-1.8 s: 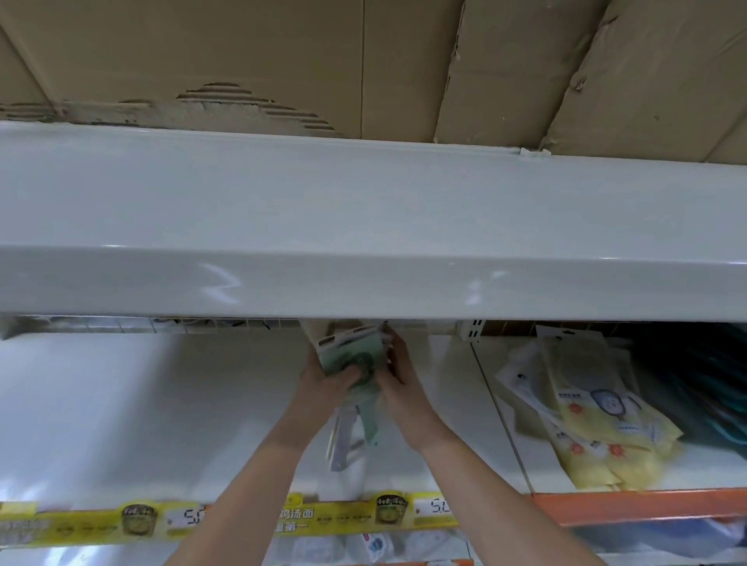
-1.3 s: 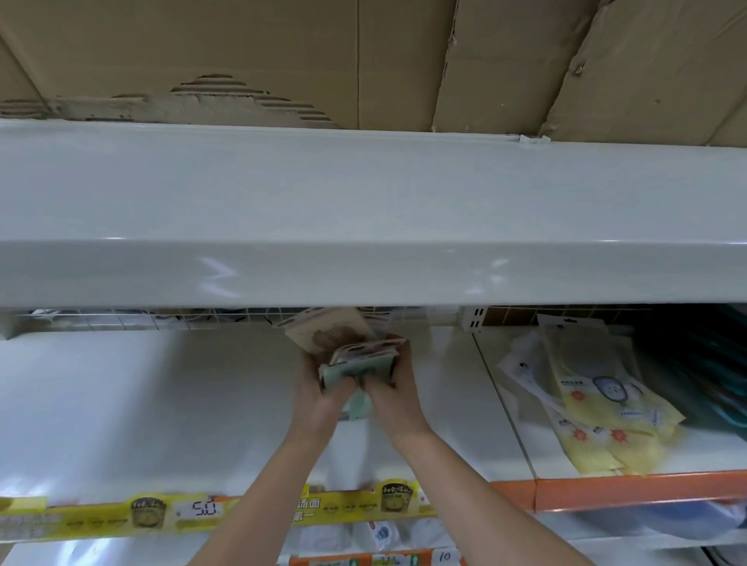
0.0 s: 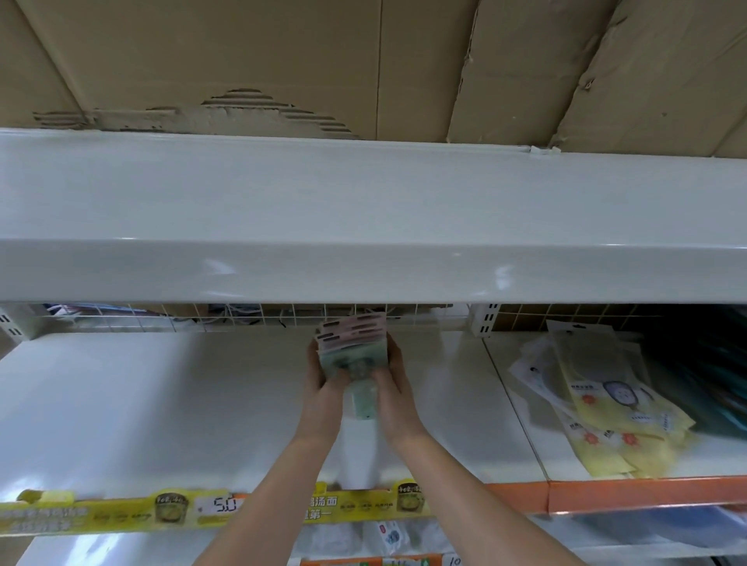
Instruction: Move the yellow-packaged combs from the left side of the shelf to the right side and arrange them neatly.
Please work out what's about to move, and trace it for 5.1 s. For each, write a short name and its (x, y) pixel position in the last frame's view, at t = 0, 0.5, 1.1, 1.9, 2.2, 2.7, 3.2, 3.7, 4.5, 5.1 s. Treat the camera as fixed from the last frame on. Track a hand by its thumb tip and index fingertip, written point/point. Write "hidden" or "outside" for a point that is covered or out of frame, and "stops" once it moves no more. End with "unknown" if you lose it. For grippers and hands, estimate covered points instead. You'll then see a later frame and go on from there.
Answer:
stack of green packaged combs: (356, 368) (366, 368) (352, 403) (335, 401) stops
stack of yellow packaged combs: (609, 401) (609, 401) (609, 401) (609, 401) (609, 401) (609, 401) (603, 406) (588, 424) (565, 383) (576, 382)
left hand: (349, 375)/(337, 338) (350, 361)/(355, 340) (334, 382)/(324, 385) (311, 387)/(325, 381) (318, 379)/(297, 357) (527, 392)/(527, 413) (576, 382)/(579, 392) (574, 385)/(562, 396) (572, 384)/(543, 348) (590, 376)/(523, 340)
right hand: (369, 369)/(374, 332) (380, 363)/(378, 352) (370, 386)/(374, 381) (354, 395)/(342, 390) (402, 386)/(399, 371) (605, 368)/(602, 370) (609, 395)/(603, 373) (601, 403)/(582, 384) (580, 385)/(583, 340) (599, 381)/(596, 335)

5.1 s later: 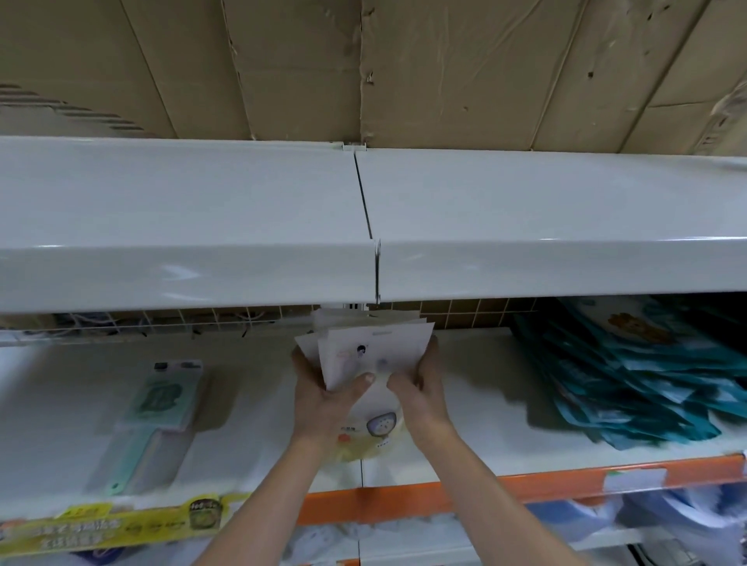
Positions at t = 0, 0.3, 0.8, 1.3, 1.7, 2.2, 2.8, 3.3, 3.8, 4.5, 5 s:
stack of yellow packaged combs: (369, 385) (373, 379) (377, 368) (377, 373) (374, 367) (351, 402) (348, 408) (343, 410) stops
left hand: (381, 378)/(329, 343) (391, 375)/(340, 335) (389, 379)/(357, 343) (386, 399)/(347, 356) (391, 413)/(344, 371) (365, 421)/(338, 400) (324, 389)/(313, 372) (313, 393)/(313, 410) (313, 393)/(316, 409) (328, 397)/(313, 377) (326, 396)/(314, 384)
right hand: (390, 383)/(400, 335) (381, 376)/(400, 330) (384, 379)/(398, 344) (386, 391)/(401, 346) (364, 375)/(398, 333) (365, 387)/(370, 383) (373, 393)/(385, 387) (331, 466)/(366, 368) (334, 459)/(365, 370) (375, 404)/(390, 431) (374, 394)/(369, 398)

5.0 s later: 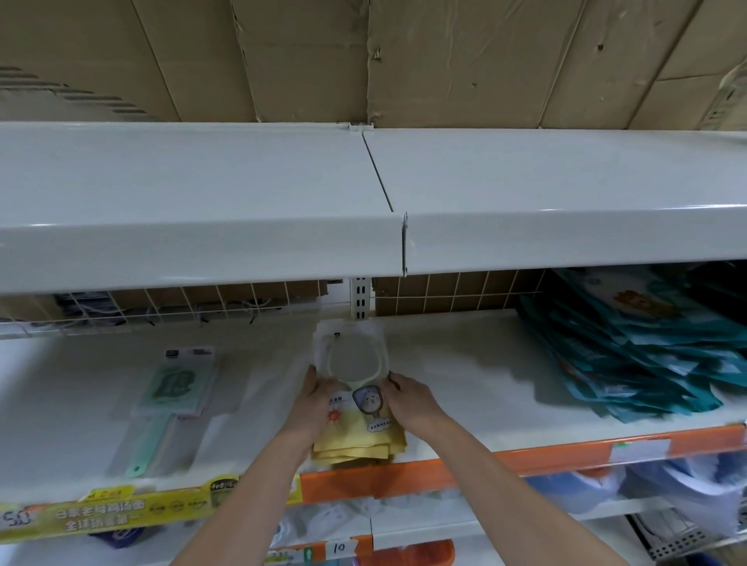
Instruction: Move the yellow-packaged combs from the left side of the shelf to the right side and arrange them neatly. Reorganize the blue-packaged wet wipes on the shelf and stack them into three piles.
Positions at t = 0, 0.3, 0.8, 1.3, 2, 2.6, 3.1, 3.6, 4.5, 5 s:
stack of yellow packaged combs: (355, 392) (352, 392) (351, 392) (354, 391) (352, 390) (355, 392) (351, 392) (324, 395) stops
teal cartoon packs with pale round item: (640, 301) (640, 301) (640, 301) (640, 301) (640, 301) (640, 301) (640, 301) (640, 301) (653, 305) (680, 304)
left hand: (338, 377)/(324, 366) (335, 378)/(319, 360) (328, 379)/(318, 354) (327, 378)/(313, 355) (323, 377)/(312, 360) (322, 381)/(310, 366) (319, 384)/(315, 369) (408, 334)/(406, 327) (627, 302)/(617, 309) (646, 299)/(641, 306)
right hand: (385, 374)/(380, 378) (377, 374)/(377, 377) (361, 472)/(376, 364) (382, 453)/(384, 373) (360, 389)/(375, 396) (371, 384)/(379, 365) (380, 381)/(382, 371) (514, 316)/(501, 320) (693, 297)/(692, 309) (714, 294)/(700, 295)

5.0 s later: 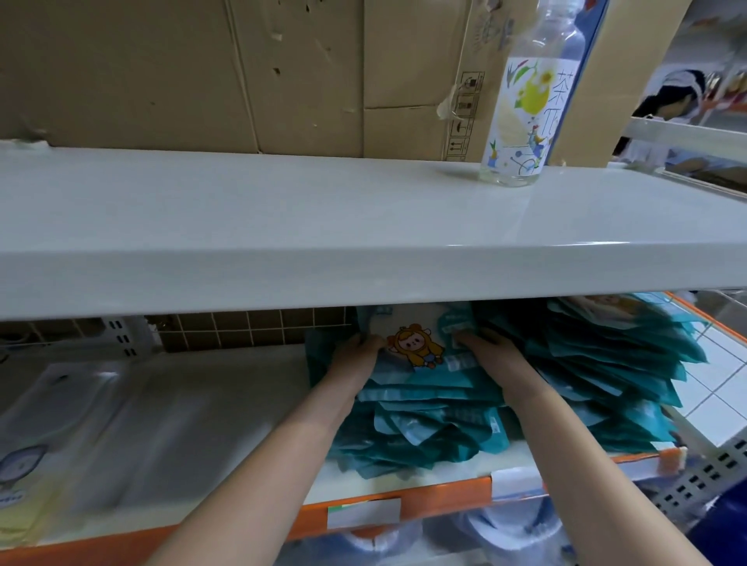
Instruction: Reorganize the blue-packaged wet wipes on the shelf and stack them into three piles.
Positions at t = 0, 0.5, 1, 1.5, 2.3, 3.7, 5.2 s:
teal cartoon packs with pale round item: (417, 343) (370, 331) (226, 376) (211, 396) (201, 431) (215, 466) (215, 466)
teal cartoon packs with yellow round item: hidden (439, 378) (439, 378) (439, 378) (439, 378) (445, 370) (203, 396)
left hand: (382, 337)/(386, 344) (323, 311)/(325, 310) (200, 377)/(202, 372) (211, 412)/(192, 386) (190, 418)/(188, 422) (439, 360)/(430, 362) (183, 391)/(152, 370)
right hand: (454, 332)/(457, 332) (402, 293)/(407, 285) (276, 378)/(275, 343) (263, 409)/(285, 369) (261, 419)/(283, 400) (455, 363)/(466, 369) (240, 385)/(275, 356)

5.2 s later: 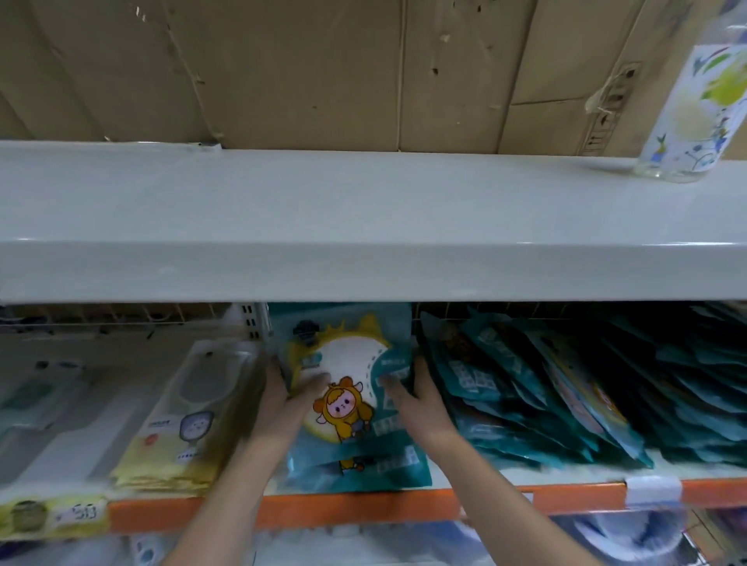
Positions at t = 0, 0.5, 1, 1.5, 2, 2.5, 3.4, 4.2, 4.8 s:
teal cartoon packs with yellow round item: (344, 379) (353, 413) (352, 407) (357, 403) (363, 415) (363, 415) (363, 415) (363, 415) hidden
teal cartoon packs with yellow round item: (580, 387) (580, 387) (580, 387) (580, 387) (580, 387) (566, 381) (550, 355) (363, 363) (350, 397)
left hand: (334, 373)/(294, 353) (339, 392)/(309, 396) (333, 391)/(323, 400) (337, 387)/(329, 399) (453, 342)/(452, 360) (572, 362)/(566, 365) (527, 337)/(517, 322) (347, 362)/(326, 336) (335, 384)/(317, 383)
right hand: (383, 372)/(405, 346) (384, 401)/(408, 383) (383, 392)/(402, 369) (386, 393)/(393, 369) (527, 335)/(519, 329) (576, 379)/(587, 385) (585, 323)/(591, 320) (399, 363)/(409, 334) (386, 385)/(412, 361)

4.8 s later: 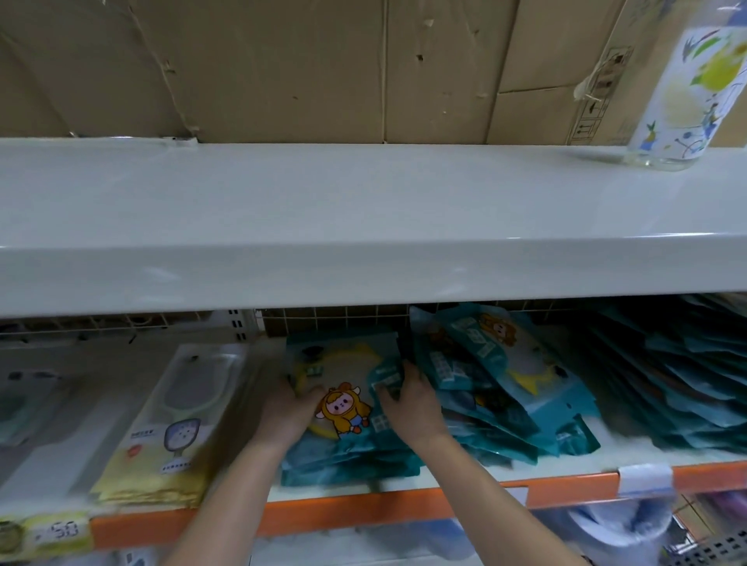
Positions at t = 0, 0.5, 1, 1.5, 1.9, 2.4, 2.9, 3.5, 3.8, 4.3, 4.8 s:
teal cartoon packs with yellow round item: (342, 397) (361, 395) stops
teal cartoon packs with yellow sun-shaped item: (523, 368) (523, 368) (544, 371) (540, 364) (560, 363) (547, 382) (524, 401) (531, 362) (536, 358) (533, 364) (557, 338)
left hand: (326, 384)/(308, 383) (375, 342)/(350, 323) (493, 356)/(462, 341) (508, 373)/(489, 358) (488, 372)/(487, 339) (462, 353)/(470, 362) (505, 360)/(500, 355) (489, 353)/(473, 356) (498, 353)/(473, 350) (508, 362)/(468, 361) (522, 335)/(509, 315)
right hand: (379, 383)/(404, 357) (476, 335)/(475, 346) (558, 361)/(567, 363) (542, 361)/(550, 365) (567, 359)/(569, 350) (573, 344)/(561, 333) (513, 357)/(503, 331) (550, 366)/(553, 380) (558, 357)/(558, 357) (557, 360)/(556, 351) (584, 333)/(592, 304)

